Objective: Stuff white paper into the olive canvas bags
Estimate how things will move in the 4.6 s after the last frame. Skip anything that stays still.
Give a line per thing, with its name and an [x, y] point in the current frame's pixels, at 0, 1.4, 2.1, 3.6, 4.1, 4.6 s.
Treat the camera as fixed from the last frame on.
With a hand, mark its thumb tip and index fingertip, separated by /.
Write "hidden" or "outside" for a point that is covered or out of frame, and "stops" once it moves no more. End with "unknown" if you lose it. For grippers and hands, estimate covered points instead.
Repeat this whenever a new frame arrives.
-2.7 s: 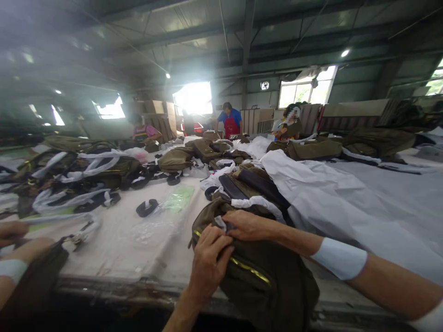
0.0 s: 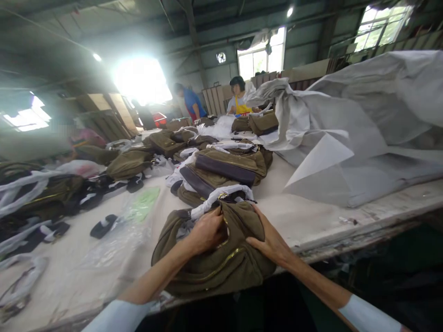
olive canvas bag with gold zipper: [213, 249] [221, 234] [222, 242] [285, 186] [265, 218] [255, 229]
left hand: [229, 225]/[236, 217] [169, 229]/[172, 228] [210, 222]/[209, 225] unknown
right hand: [246, 234]/[252, 203] [222, 187]/[210, 183] [272, 228]/[265, 202] [297, 153]/[305, 157] outside/[430, 284] unknown

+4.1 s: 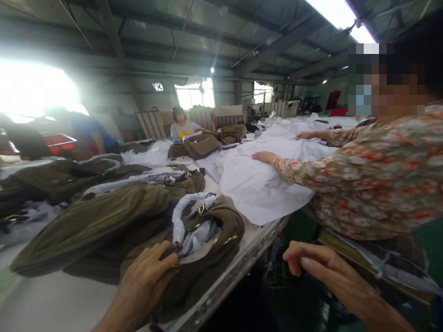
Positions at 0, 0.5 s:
olive canvas bag with gold zipper: [190, 256] [173, 279]
left hand: [173, 266]/[176, 263] [126, 240]/[116, 209]

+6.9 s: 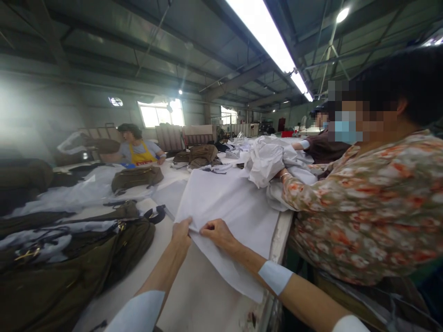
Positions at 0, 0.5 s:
white paper sheet: [227, 219] [190, 245]
left hand: [192, 217]/[189, 214] [137, 246]/[140, 245]
right hand: [201, 233]/[200, 235] [219, 206]/[221, 195]

